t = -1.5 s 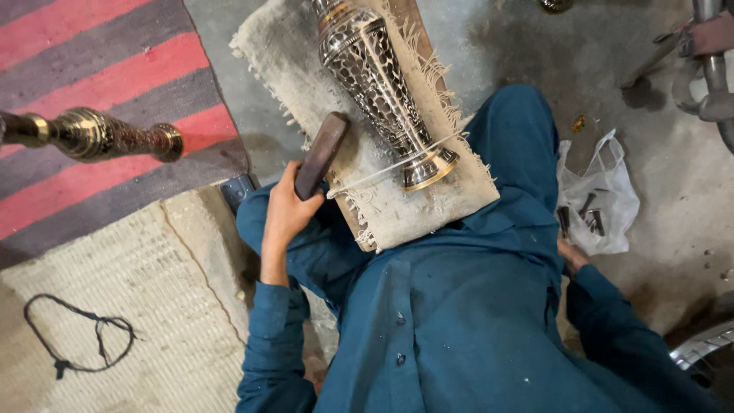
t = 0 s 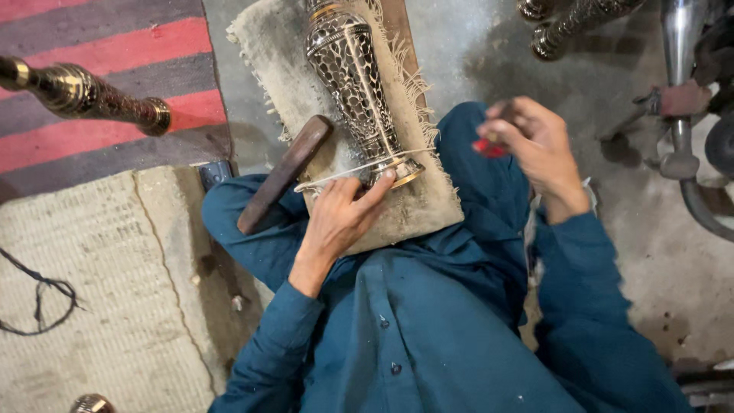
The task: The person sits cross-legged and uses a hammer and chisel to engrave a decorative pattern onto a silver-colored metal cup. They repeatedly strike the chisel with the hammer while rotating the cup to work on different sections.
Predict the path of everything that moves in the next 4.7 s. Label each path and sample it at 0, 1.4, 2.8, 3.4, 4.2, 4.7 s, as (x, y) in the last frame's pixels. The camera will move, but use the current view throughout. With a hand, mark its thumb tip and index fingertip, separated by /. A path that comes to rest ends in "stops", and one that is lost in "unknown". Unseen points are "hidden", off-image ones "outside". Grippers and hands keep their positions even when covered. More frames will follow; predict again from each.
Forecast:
dark wooden mallet stick: (284, 174) (282, 41) (237, 11) (236, 7) (257, 10) hidden
small metal chisel with red band: (495, 132) (376, 63) stops
engraved silver metal vase: (359, 92) (361, 107) stops
left hand: (376, 200)/(395, 167) (277, 107)/(253, 30) (245, 38)/outside (226, 27)/(245, 1) (212, 14)/outside unknown
right hand: (495, 121)/(491, 117) (367, 66)/(371, 39) (364, 65)/(370, 37) (361, 64)/(366, 34) (362, 61)/(366, 32) (368, 57)/(372, 27)

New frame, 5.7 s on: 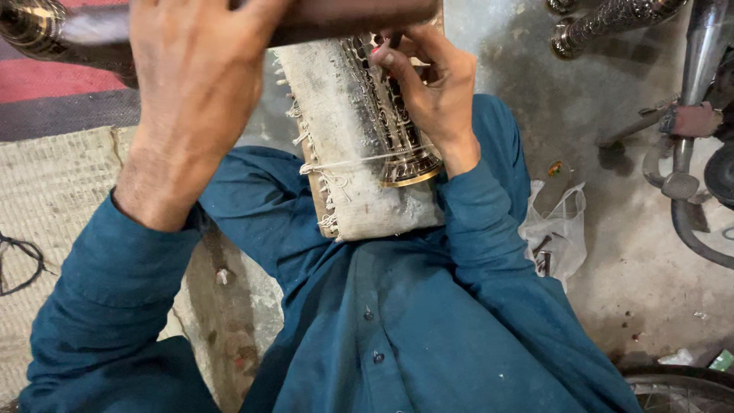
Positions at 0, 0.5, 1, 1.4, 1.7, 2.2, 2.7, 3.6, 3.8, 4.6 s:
dark wooden mallet stick: hidden (289, 35) (288, 24) (283, 20) (283, 20) (257, 10) (267, 29) (284, 57) (280, 61) (274, 54)
small metal chisel with red band: (388, 48) (403, 41) (397, 42) (397, 41) (397, 40) (392, 45) (396, 47) (380, 58) (373, 57) (388, 50)
right hand: (384, 49)/(386, 25) (395, 45)/(401, 19) (391, 46)/(403, 16) (390, 47)/(399, 18) (389, 48)/(395, 18) (388, 47)/(393, 18) (397, 43)/(400, 15) (380, 60)/(377, 39) (372, 63)/(369, 38) (382, 54)/(383, 32)

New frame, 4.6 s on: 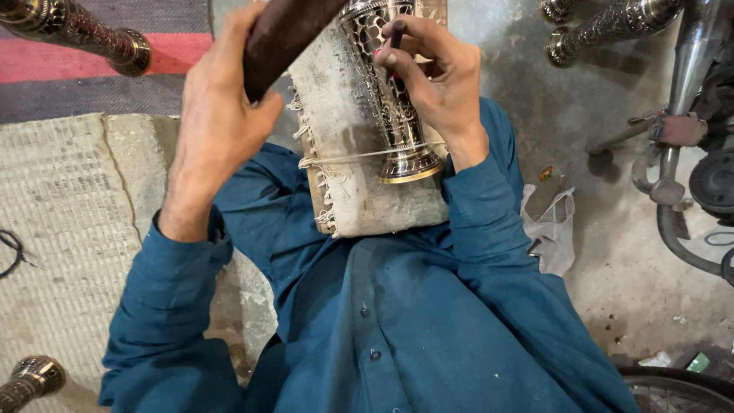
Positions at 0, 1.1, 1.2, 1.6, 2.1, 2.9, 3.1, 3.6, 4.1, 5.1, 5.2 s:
dark wooden mallet stick: (281, 44) (285, 35) (273, 24) (281, 25) (273, 16) (254, 45) (252, 67) (288, 54) (240, 59) (285, 54) (274, 42)
small metal chisel with red band: (393, 46) (391, 47) (392, 45) (392, 44) (392, 44) (426, 38) (395, 53) (386, 59) (362, 63) (380, 54) (379, 49)
left hand: (272, 87)/(254, 12) (257, 60)/outside (257, 60)/outside (255, 62)/outside (255, 53)/outside (270, 86)/(237, 11) (306, 108)/(273, 55) (280, 109)/(266, 34) (271, 111)/(243, 41) (258, 89)/(262, 16) (257, 86)/(262, 11)
right hand: (387, 49)/(389, 28) (385, 49)/(384, 26) (385, 50)/(386, 27) (386, 52)/(387, 29) (384, 52)/(382, 27) (419, 43)/(411, 20) (392, 66)/(387, 38) (384, 66)/(376, 41) (367, 78)/(360, 50) (377, 61)/(374, 35) (379, 61)/(376, 35)

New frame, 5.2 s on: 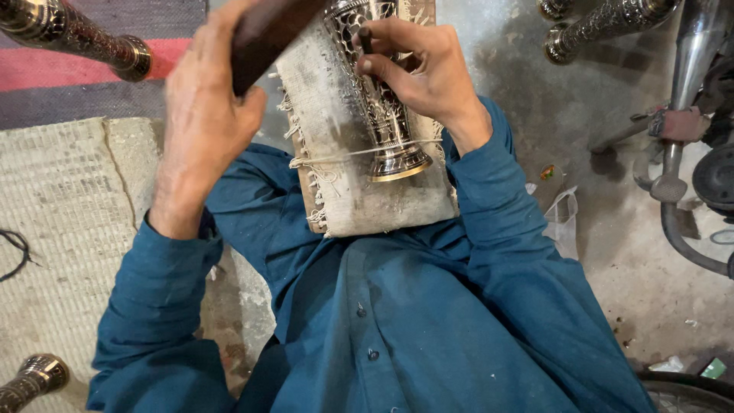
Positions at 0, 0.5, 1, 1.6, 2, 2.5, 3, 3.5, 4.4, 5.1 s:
dark wooden mallet stick: (262, 44) (274, 45) (266, 45) (271, 47) (267, 39) (227, 66) (282, 61) (272, 61) (279, 63) (270, 46)
small metal chisel with red band: (367, 48) (367, 51) (366, 46) (367, 48) (367, 47) (382, 58) (371, 63) (357, 70) (362, 62) (359, 56)
left hand: (247, 87)/(247, 13) (242, 88)/(247, 17) (247, 80)/(244, 3) (240, 82)/(247, 12) (245, 85)/(248, 14) (290, 104)/(254, 58) (277, 113)/(258, 44) (257, 105)/(247, 34) (255, 91)/(253, 25) (245, 92)/(251, 27)
right hand: (367, 61)/(364, 34) (367, 58)/(363, 36) (366, 59)/(361, 34) (367, 61)/(360, 33) (368, 63)/(359, 39) (378, 72)/(368, 50) (370, 75)/(364, 51) (363, 84)/(356, 64) (360, 76)/(355, 45) (359, 72)/(357, 43)

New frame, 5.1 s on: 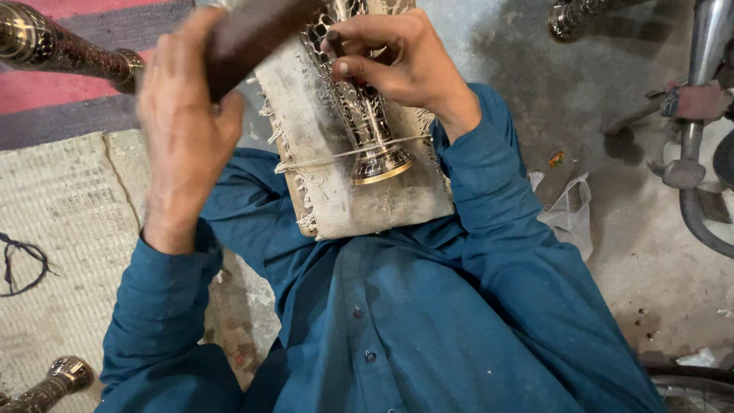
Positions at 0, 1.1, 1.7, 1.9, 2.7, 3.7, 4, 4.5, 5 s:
dark wooden mallet stick: (243, 48) (236, 42) (252, 46) (256, 53) (273, 146) (279, 146) (284, 142) (251, 61) (240, 55)
small metal chisel with red band: (338, 50) (339, 51) (344, 52) (345, 55) (440, 63) (367, 49) (366, 53) (367, 42) (363, 46)
left hand: (224, 97)/(219, 31) (230, 92)/(225, 18) (226, 89)/(224, 5) (227, 91)/(234, 11) (310, 163)/(286, 113) (310, 157)/(290, 124) (288, 177)/(269, 135) (242, 100)/(222, 30) (219, 82)/(217, 14)
right hand: (340, 67)/(335, 37) (342, 66)/(333, 39) (344, 70)/(344, 56) (347, 69)/(336, 50) (435, 66)/(439, 40) (366, 62)/(360, 33) (362, 62)/(360, 33) (361, 55)/(361, 25) (357, 53)/(358, 25)

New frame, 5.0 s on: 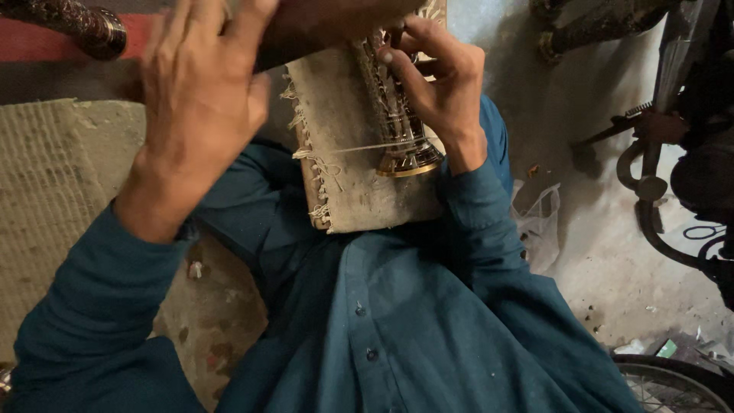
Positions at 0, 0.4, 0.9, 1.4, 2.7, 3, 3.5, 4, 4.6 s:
dark wooden mallet stick: (281, 32) (275, 36) (279, 25) (283, 27) (267, 14) (280, 34) (237, 100) (249, 85) (246, 61)
small metal chisel with red band: (395, 42) (393, 44) (392, 41) (392, 44) (393, 39) (452, 24) (427, 25) (369, 22) (366, 20)
left hand: (247, 58)/outside (245, 43)/outside (250, 51)/outside (253, 54)/outside (227, 21)/outside (262, 86)/(257, 2) (273, 142)/(252, 108) (298, 135)/(272, 104) (261, 95)/(220, 29)
right hand: (386, 48)/(393, 21) (385, 51)/(391, 24) (383, 51)/(387, 24) (385, 49)/(387, 18) (388, 44)/(397, 12) (454, 24)/(452, 2) (423, 36)/(428, 1) (375, 35)/(376, 23) (373, 35)/(374, 28)

